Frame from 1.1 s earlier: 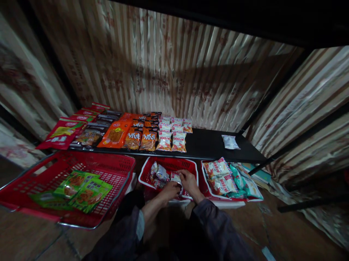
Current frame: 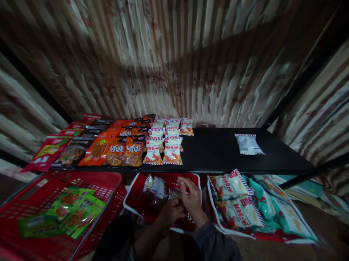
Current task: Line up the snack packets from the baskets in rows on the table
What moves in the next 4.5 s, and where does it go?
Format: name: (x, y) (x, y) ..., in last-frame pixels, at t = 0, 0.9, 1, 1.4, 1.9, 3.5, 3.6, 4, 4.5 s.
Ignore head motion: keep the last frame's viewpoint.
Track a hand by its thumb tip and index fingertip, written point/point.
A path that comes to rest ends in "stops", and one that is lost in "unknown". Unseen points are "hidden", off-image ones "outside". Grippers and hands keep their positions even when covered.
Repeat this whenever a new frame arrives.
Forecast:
left hand: (189, 208)/(189, 209) (185, 191)/(187, 193) (185, 191)/(186, 193) (179, 196)/(180, 197) (177, 198)/(179, 199) (192, 186)/(192, 188) (192, 186)/(193, 188) (196, 189)/(198, 190) (205, 196)/(205, 197)
right hand: (183, 184)/(177, 181) (189, 183)/(183, 180) (190, 184)/(184, 179) (188, 189)/(183, 185) (187, 190)/(182, 187) unknown

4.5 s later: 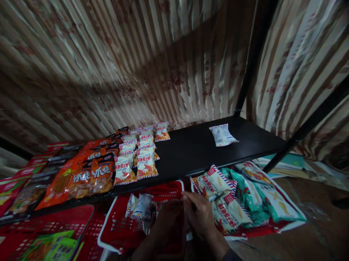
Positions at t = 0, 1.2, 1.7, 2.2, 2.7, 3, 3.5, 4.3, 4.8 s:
white and orange shrimp snack packet with striped edges: (170, 219) (170, 219) (170, 222) (169, 226) (167, 209) (169, 221) (158, 191) (160, 175) (168, 170)
right hand: (186, 196)/(180, 194) (204, 201)/(197, 199) (168, 216)/(161, 214) (169, 209)/(164, 205) (169, 197)/(174, 190) (165, 205)/(167, 203) (154, 182)/(159, 175) (169, 161)/(173, 155) (154, 170)/(159, 158)

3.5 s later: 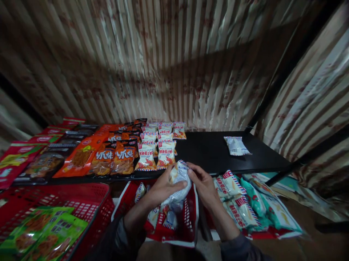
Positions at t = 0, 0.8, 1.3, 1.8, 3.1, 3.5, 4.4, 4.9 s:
white and orange shrimp snack packet with striped edges: (178, 182) (183, 155) (187, 150) (188, 158) (184, 166) (169, 150) (165, 153) (165, 149)
left hand: (187, 183)/(179, 166) (177, 176)/(171, 163) (182, 182)/(182, 163) (183, 172)/(180, 169) (177, 175)/(178, 172) (169, 165)/(171, 161) (167, 164)/(165, 169) (167, 165)/(160, 159)
right hand: (188, 170)/(186, 166) (199, 156)/(198, 152) (189, 160)/(188, 152) (200, 157)/(194, 153) (202, 156)/(201, 155) (180, 166)/(181, 159) (177, 166)/(181, 159) (180, 167)/(185, 157)

